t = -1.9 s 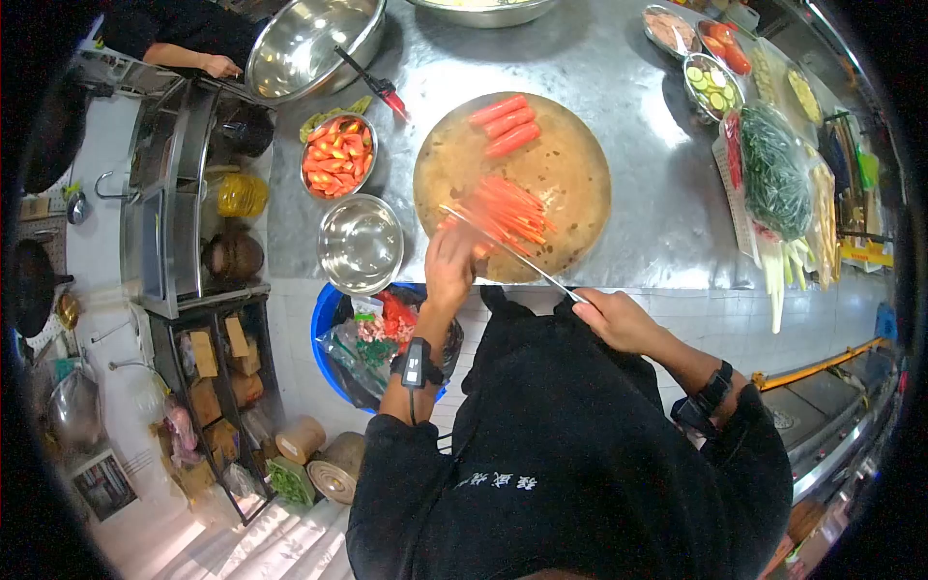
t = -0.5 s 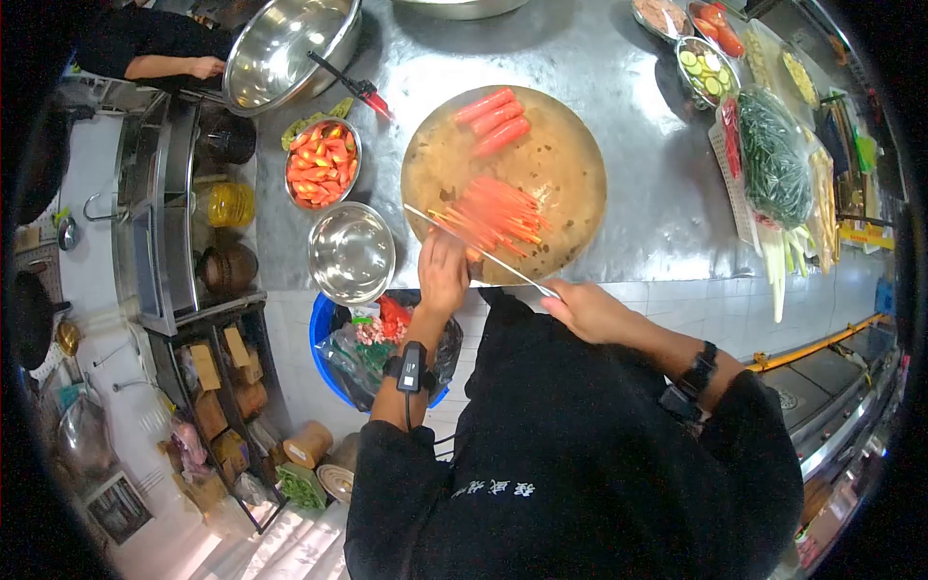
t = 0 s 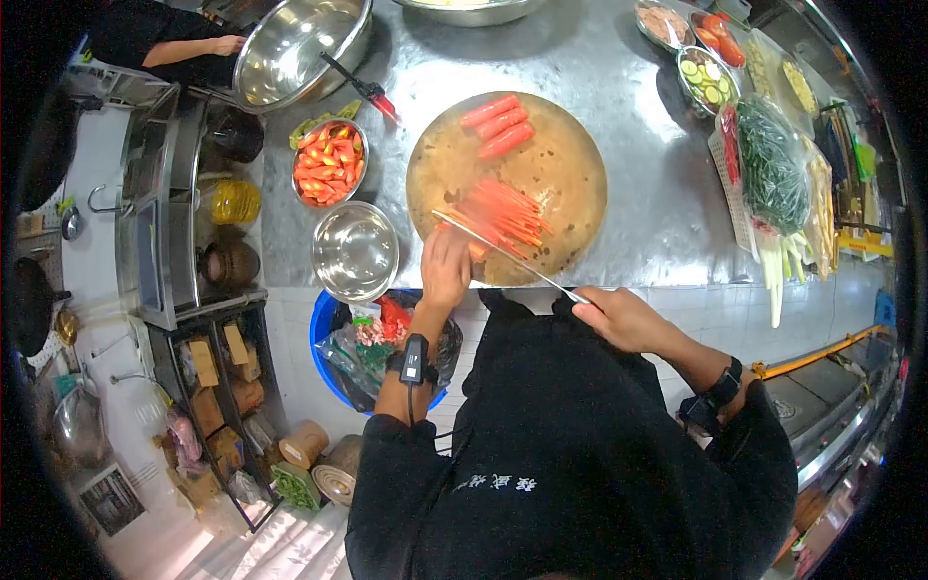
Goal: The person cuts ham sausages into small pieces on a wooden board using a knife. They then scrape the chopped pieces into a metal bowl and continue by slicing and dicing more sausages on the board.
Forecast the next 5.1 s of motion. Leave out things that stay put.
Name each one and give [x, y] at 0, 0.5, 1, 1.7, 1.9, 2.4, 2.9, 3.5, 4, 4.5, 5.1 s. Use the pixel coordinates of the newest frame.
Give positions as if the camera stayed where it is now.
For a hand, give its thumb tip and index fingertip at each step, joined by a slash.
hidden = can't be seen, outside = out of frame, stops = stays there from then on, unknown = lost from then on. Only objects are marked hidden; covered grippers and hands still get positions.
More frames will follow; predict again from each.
steel cleaver: [510, 257] [498, 250] [491, 253] [488, 253] [492, 251] [491, 250] [490, 249] [494, 261] [488, 253] [489, 260] [507, 264]
right hand: [578, 309]/[578, 303] [561, 303]/[559, 291] [554, 302]/[556, 292] [548, 298]/[551, 283] [553, 297]/[554, 284] [555, 296]/[557, 286] [557, 295]/[563, 288] [558, 304]/[556, 289] [553, 302]/[557, 296] [553, 304]/[560, 300] [576, 307]/[584, 304]

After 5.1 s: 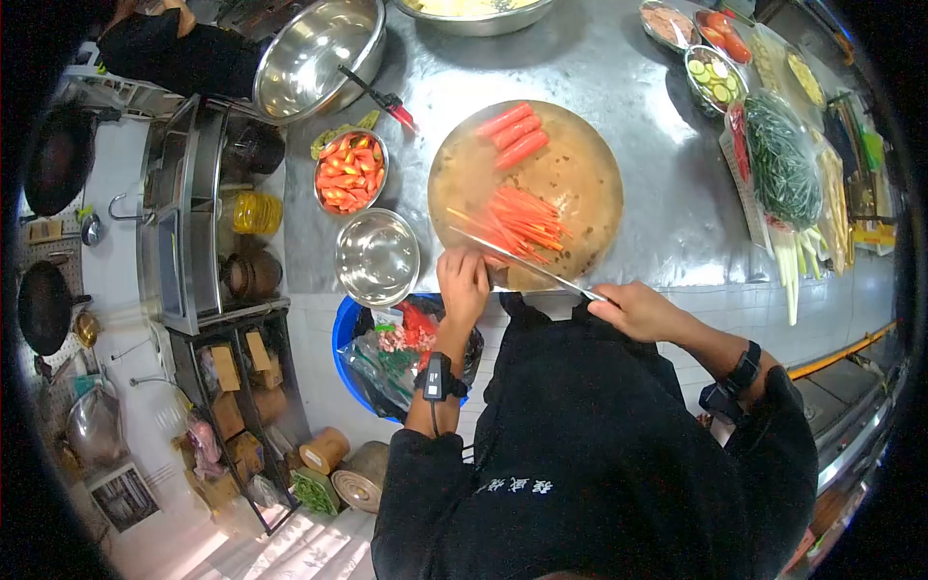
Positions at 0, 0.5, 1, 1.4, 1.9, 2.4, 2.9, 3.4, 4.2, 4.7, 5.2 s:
steel cleaver: [525, 267] [521, 263] [514, 266] [519, 267] [547, 236] [554, 232] [555, 230] [514, 267] [517, 263] [515, 264] [546, 239]
left hand: [481, 261]/[478, 255] [481, 261]/[478, 254] [481, 262]/[478, 257] [479, 261]/[478, 258] [477, 233]/[461, 220] [484, 235]/[462, 222] [462, 225]/[456, 224] [449, 254]/[439, 252] [472, 255]/[471, 249] [474, 254]/[473, 252] [472, 225]/[465, 216]
right hand: [593, 307]/[601, 304] [585, 303]/[592, 299] [575, 302]/[580, 296] [581, 307]/[588, 305] [609, 296]/[614, 304] [613, 293]/[617, 303] [614, 291]/[616, 300] [577, 310]/[581, 306] [581, 302]/[584, 296] [578, 301]/[587, 300] [613, 295]/[622, 308]

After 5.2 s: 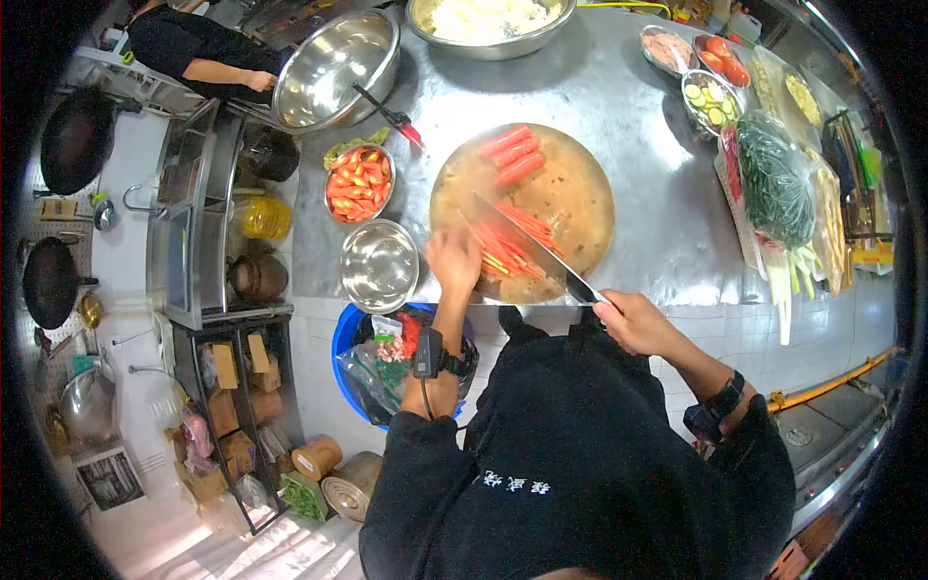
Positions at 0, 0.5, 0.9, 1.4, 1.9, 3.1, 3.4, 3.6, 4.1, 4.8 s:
steel cleaver: [535, 252] [542, 257] [549, 245] [559, 238] [508, 287] [550, 271] [542, 293] [570, 285] [599, 236] [604, 220]
bunch of ham sausage strips: [510, 244] [510, 244] [510, 244] [521, 240] [520, 235] [520, 235] [520, 235] [520, 235] [527, 246] [527, 225]
left hand: [469, 239]/[463, 230] [465, 234]/[462, 225] [471, 214]/[466, 207] [494, 257]/[509, 245] [467, 181]/[470, 163] [513, 267]/[513, 252] [511, 221]/[510, 211] [439, 143]/[439, 134] [525, 289]/[550, 228] [535, 238]/[525, 200]
right hand: [597, 307]/[606, 320] [601, 312]/[609, 326] [609, 307]/[615, 321] [615, 302]/[620, 319] [559, 327]/[564, 324] [605, 312]/[601, 295] [619, 332]/[611, 310] [639, 343]/[634, 323] [636, 322]/[638, 305] [640, 306]/[643, 289]

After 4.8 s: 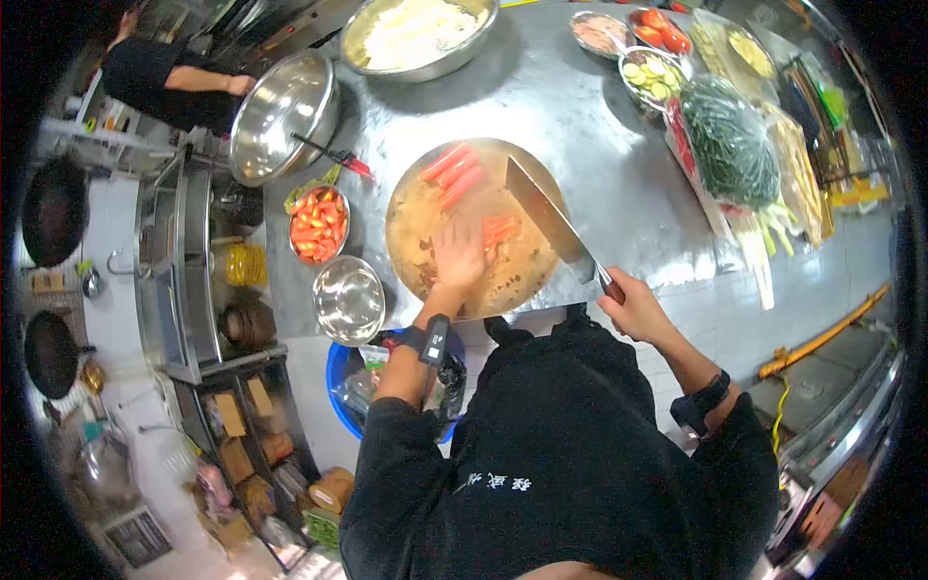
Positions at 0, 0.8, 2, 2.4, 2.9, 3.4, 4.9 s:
steel cleaver: [551, 222] [537, 226] [542, 224] [542, 227] [523, 236] [516, 241] [505, 234]
left hand: [491, 250]/[473, 215] [456, 248]/[432, 225] [468, 227]/[451, 219] [504, 249]/[465, 216] [489, 253]/[464, 209] [484, 229]/[479, 218] [474, 230]/[472, 223]
right hand: [601, 300]/[602, 283] [594, 306]/[593, 279] [596, 303]/[597, 288] [591, 300]/[595, 285] [574, 303]/[579, 289] [573, 303]/[578, 296] [558, 289]/[560, 282]

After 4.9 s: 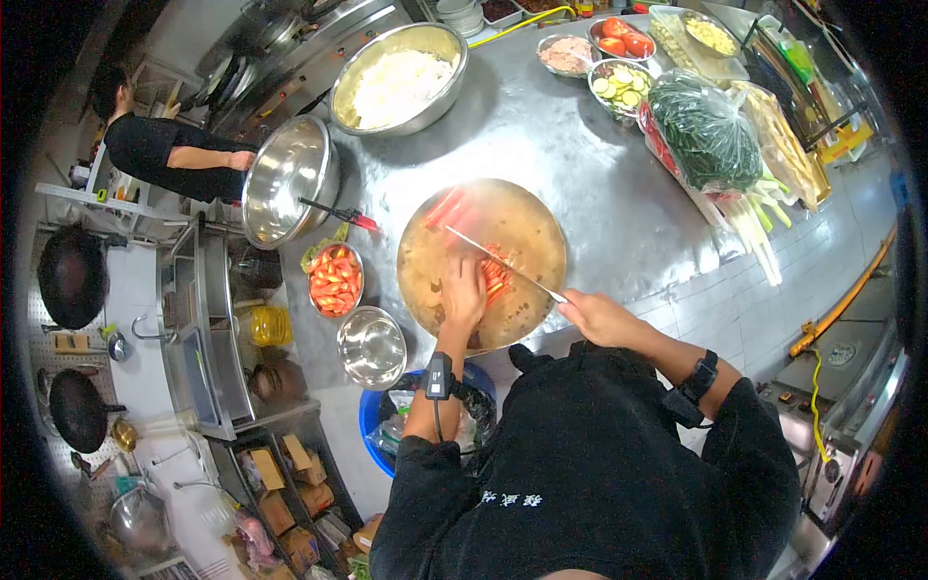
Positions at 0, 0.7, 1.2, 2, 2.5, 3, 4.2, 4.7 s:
steel cleaver: [505, 265] [499, 270] [501, 272] [502, 268] [487, 268] [482, 269] [487, 255] [491, 254]
uncut ham sausage piece: [442, 207] [430, 196] [392, 155] stops
left hand: [477, 266]/[474, 260] [482, 275]/[478, 265] [492, 274]/[464, 250] [476, 273]/[464, 264] [473, 273]/[467, 264] [472, 274]/[466, 267] [471, 265]/[445, 249] [456, 233]/[457, 226]
right hand: [561, 308]/[563, 302] [559, 312]/[561, 301] [561, 317]/[557, 301] [563, 305]/[561, 296] [550, 304]/[548, 291] [543, 303]/[544, 293] [556, 295]/[559, 290] [562, 301]/[558, 291]

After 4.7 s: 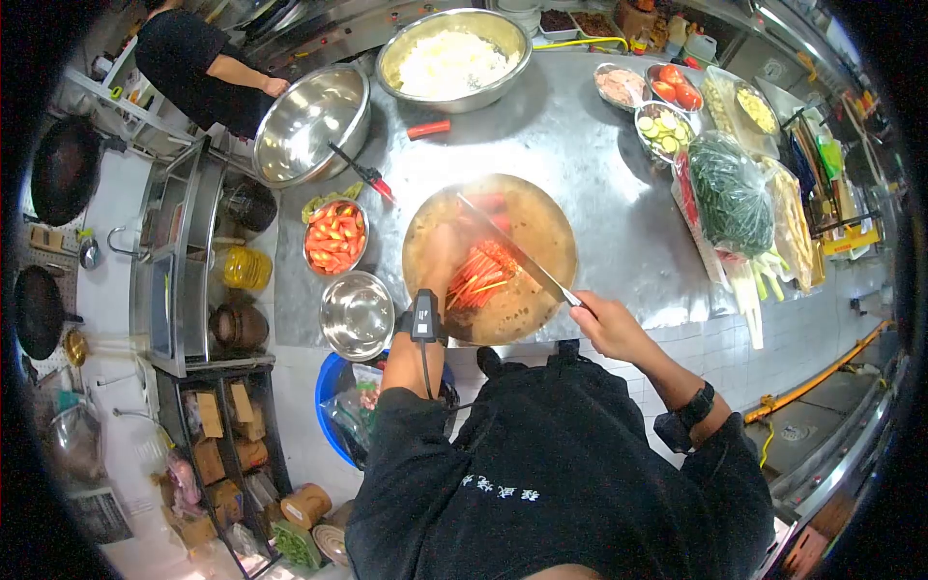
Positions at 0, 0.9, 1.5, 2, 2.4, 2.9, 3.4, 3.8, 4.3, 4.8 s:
steel cleaver: [516, 251] [504, 269] [501, 261] [500, 260] [495, 260] [490, 262] [494, 265] [490, 266] [485, 258] [483, 259]
left hand: [482, 222]/[482, 215] [485, 274]/[481, 263] [481, 271]/[477, 262] [483, 270]/[479, 261] [483, 276]/[476, 260] [495, 289]/[459, 252] [483, 275]/[458, 255] [467, 268]/[462, 259] stops
right hand: [574, 314]/[570, 303] [570, 321]/[565, 305] [564, 310]/[560, 297] [558, 302]/[557, 297] [551, 305]/[556, 307] [551, 306]/[551, 310] [551, 312]/[551, 307] [555, 313]/[557, 307] [553, 306]/[545, 295] [544, 301]/[545, 298]

